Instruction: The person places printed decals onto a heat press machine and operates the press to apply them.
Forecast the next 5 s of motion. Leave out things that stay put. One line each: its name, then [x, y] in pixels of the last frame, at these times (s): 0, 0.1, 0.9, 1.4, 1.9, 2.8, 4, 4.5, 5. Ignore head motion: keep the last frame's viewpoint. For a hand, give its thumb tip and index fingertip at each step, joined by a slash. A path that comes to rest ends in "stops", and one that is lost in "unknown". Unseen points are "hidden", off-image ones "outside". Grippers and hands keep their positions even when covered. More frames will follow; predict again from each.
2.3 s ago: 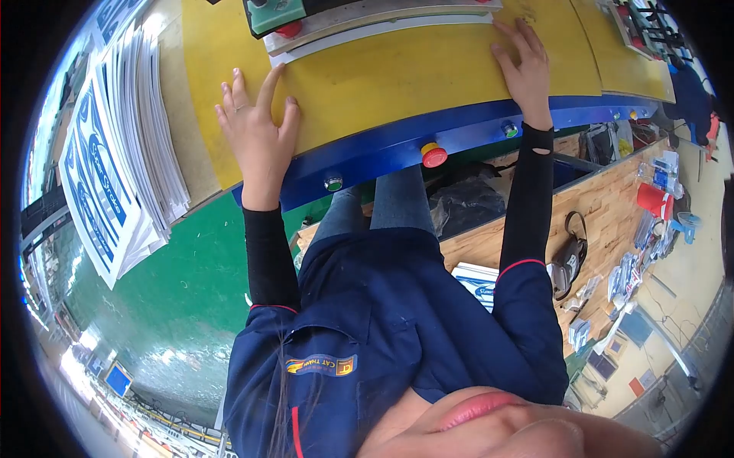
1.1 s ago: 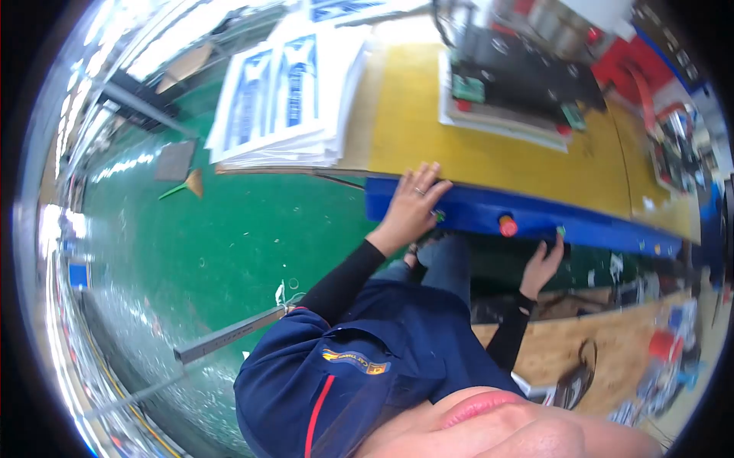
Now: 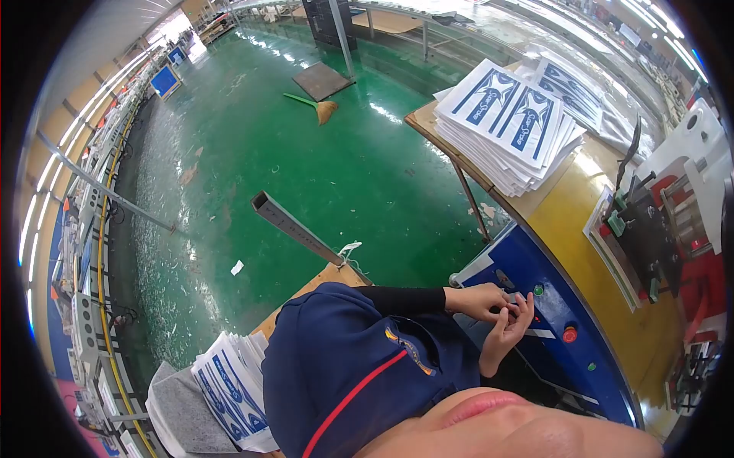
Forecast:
blue and white SuperStroke decal sheet: [608, 254] [608, 254] [608, 254] [608, 254] [608, 254] [608, 254] [553, 239] [524, 72] [518, 100]
left hand: [501, 322]/[506, 316] [498, 325]/[501, 318] [493, 327]/[494, 321] [481, 341]/[481, 337] [482, 338]/[491, 336] [569, 242]/[575, 237] [531, 235]/[540, 233] [514, 39]/[505, 7] [517, 135]/[529, 120]
right hand: [507, 310]/[519, 296] [505, 310]/[519, 297] [508, 317]/[516, 303] [485, 326]/[502, 312] [489, 326]/[512, 313] [539, 337]/[555, 324] [540, 296]/[549, 268] [455, 432]/[475, 440] [435, 429]/[456, 439]

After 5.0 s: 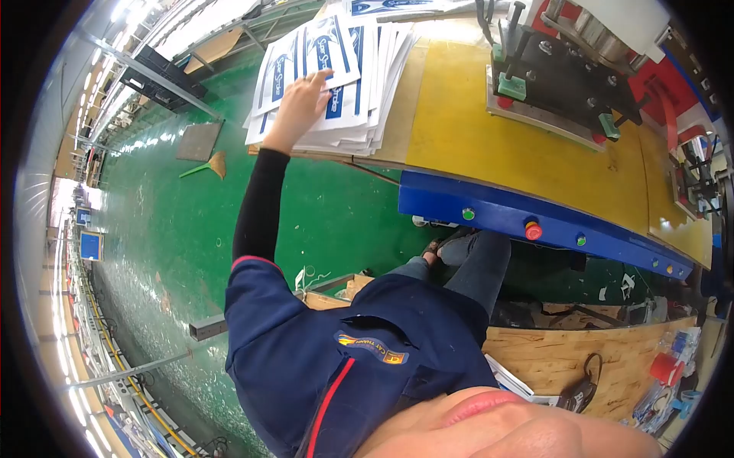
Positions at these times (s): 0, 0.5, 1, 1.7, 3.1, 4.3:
blue and white SuperStroke decal sheet: [307, 64] [303, 63] [333, 70] [327, 81] stops
blue and white SuperStroke decal sheet: [507, 377] [507, 377] [503, 389] [637, 269] [538, 161] [540, 149]
left hand: [331, 96]/[332, 72] [315, 69]/[330, 52] [324, 117]/[351, 97] [529, 244]/[541, 252] [435, 145]/[463, 144] [471, 144]/[481, 129]
right hand: [482, 366]/[507, 362] [477, 372]/[505, 369] [464, 375]/[494, 376] [570, 306]/[583, 290] [539, 184]/[544, 173] [590, 182]/[593, 167]

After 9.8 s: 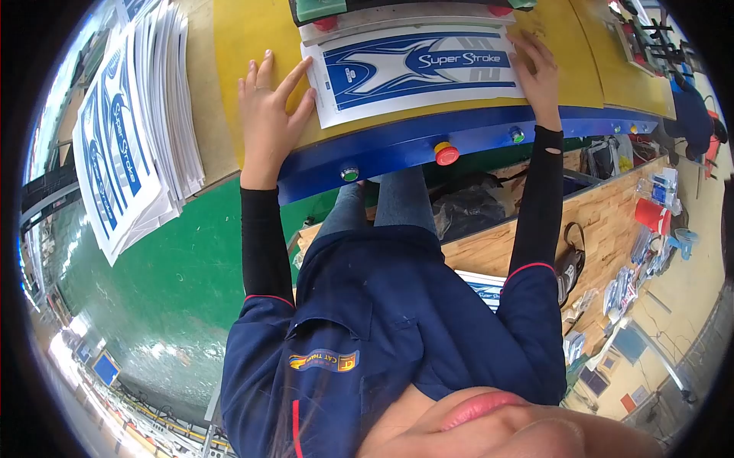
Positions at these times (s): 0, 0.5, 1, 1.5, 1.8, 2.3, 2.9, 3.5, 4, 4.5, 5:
left hand: [312, 90]/[312, 58] [310, 97]/[279, 57] [349, 179]/[341, 133] [351, 176]/[339, 136] [347, 165]/[337, 127] [358, 260]/[363, 247] [365, 257]/[369, 246] [366, 270]/[372, 248] [371, 280]/[375, 258] [381, 279]/[386, 260] [409, 248]/[414, 232]
right hand: [513, 55]/[509, 37] [540, 91]/[553, 75] [497, 158]/[526, 144] [497, 151]/[520, 133] [503, 148]/[529, 131] [404, 222]/[402, 200] [358, 260]/[351, 242] [348, 278]/[342, 255] [352, 286]/[347, 263] [366, 281]/[363, 258] [406, 247]/[403, 222]

